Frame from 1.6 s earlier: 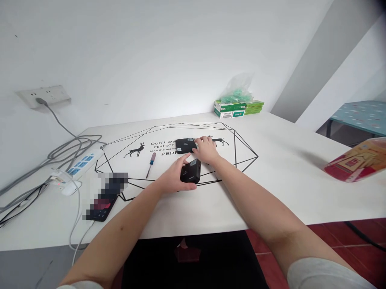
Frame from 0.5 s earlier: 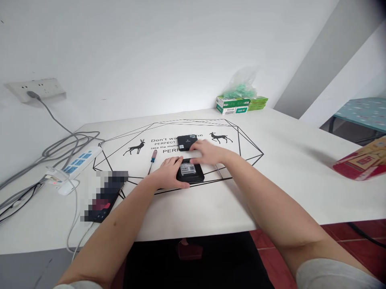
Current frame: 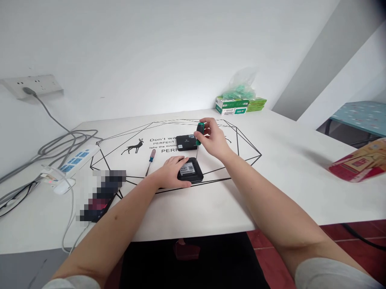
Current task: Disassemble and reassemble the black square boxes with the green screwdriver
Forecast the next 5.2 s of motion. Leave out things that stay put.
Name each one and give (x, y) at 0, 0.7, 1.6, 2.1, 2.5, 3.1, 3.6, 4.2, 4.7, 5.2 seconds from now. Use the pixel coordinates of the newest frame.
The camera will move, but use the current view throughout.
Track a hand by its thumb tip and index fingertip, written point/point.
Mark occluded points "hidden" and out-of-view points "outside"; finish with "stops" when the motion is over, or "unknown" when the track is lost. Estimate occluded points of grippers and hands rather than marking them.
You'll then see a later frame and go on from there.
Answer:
green screwdriver: (200, 132) (196, 137) (193, 139) (192, 140) (192, 143) (192, 145) (193, 144) stops
right hand: (195, 134)/(198, 124) (191, 138)/(194, 128) (188, 142)/(190, 132) (186, 144)/(189, 135) (189, 139)/(190, 134) (194, 139)/(189, 139) (193, 139)/(187, 134) (184, 144)/(191, 136) (196, 141)/(189, 135) (190, 140)/(191, 136)

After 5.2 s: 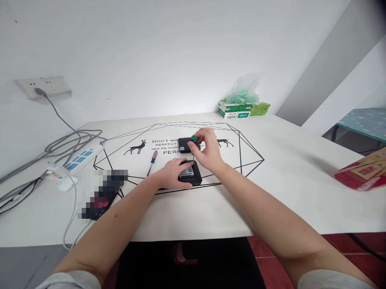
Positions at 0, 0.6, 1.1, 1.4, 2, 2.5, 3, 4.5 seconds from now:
left hand: (192, 187)/(194, 164) (192, 188)/(194, 164) (193, 188)/(193, 162) (189, 170)/(189, 163) (166, 158)/(169, 160) (181, 190)/(180, 161) (192, 196)/(189, 162) (192, 195)/(190, 161)
right hand: (193, 142)/(193, 139) (191, 143)/(195, 135) (195, 140)/(199, 133) (197, 137)/(204, 130) (196, 137)/(203, 131) (195, 138)/(200, 132) (190, 143)/(193, 138) (188, 144)/(186, 135)

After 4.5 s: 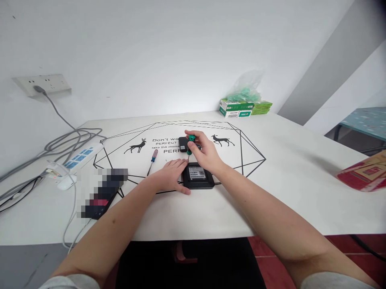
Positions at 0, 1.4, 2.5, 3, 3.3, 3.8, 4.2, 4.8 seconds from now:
left hand: (192, 194)/(190, 160) (192, 195)/(189, 161) (192, 194)/(190, 161) (192, 195)/(189, 161) (192, 179)/(189, 163) (169, 159)/(172, 162) (168, 159)/(173, 153) (190, 188)/(190, 163)
right hand: (188, 144)/(187, 134) (198, 142)/(187, 140) (194, 143)/(187, 138) (192, 142)/(191, 135) (194, 140)/(194, 133) (194, 139)/(195, 132) (194, 140)/(194, 134) (192, 146)/(190, 140)

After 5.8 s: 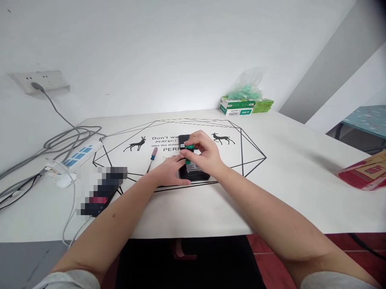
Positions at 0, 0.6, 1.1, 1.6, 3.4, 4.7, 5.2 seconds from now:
green screwdriver: (189, 152) (185, 152) (187, 151) (185, 150) (191, 147) (200, 139) (200, 138)
right hand: (182, 151)/(185, 148) (188, 144)/(183, 144) (180, 156)/(187, 144) (189, 146)/(181, 144) (187, 146)/(189, 138) (202, 132)/(204, 128) (201, 133)/(203, 129)

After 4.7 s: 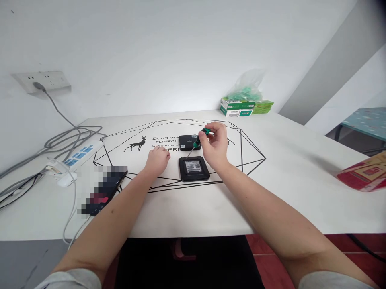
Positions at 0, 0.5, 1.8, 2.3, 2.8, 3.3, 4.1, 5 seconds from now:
black square box: (194, 169) (194, 169) (194, 169) (191, 169) (180, 168) stops
green screwdriver: (200, 139) (201, 139) (215, 159) (209, 155) stops
small red and blue screwdriver: hidden hidden (154, 151) (157, 145) (156, 145) (156, 145) (161, 145) (153, 148)
left hand: (167, 155)/(169, 159) (164, 157)/(166, 161) (157, 153)/(154, 155) (156, 138)/(151, 136) (160, 140)/(150, 135) (159, 140)/(148, 136) (170, 145)/(161, 133) (158, 145)/(148, 138)
right hand: (202, 133)/(205, 129) (202, 133)/(204, 129) (209, 152)/(207, 152) (192, 186)/(179, 160) (178, 183)/(172, 158) stops

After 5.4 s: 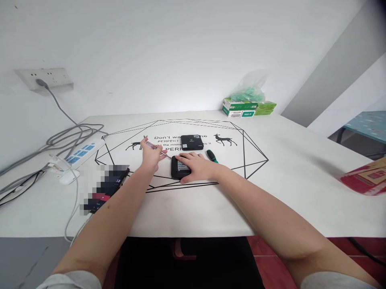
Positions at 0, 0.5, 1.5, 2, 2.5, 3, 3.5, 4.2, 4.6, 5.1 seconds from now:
black square box: (182, 168) (183, 169) (185, 168) (185, 167) (185, 163) (186, 163) (191, 166) (186, 162) (186, 162) (182, 164)
black box cover plate: hidden hidden hidden hidden hidden hidden (199, 152) (193, 190) (189, 189) (189, 190)
left hand: (163, 146)/(149, 138) (165, 150)/(155, 141) (158, 149)/(157, 139) (177, 156)/(173, 140) (185, 181)/(185, 158) (188, 179)/(187, 150) (187, 178)/(186, 157) (181, 174)/(180, 158) (182, 171)/(179, 156) (181, 172)/(178, 162)
right hand: (180, 184)/(174, 157) (184, 184)/(174, 158) (184, 185)/(176, 159) (183, 178)/(177, 161) (184, 175)/(185, 158) (185, 173)/(185, 158) (197, 139)/(188, 132) (208, 194)/(199, 178) (204, 201)/(198, 182) (182, 165)/(177, 164)

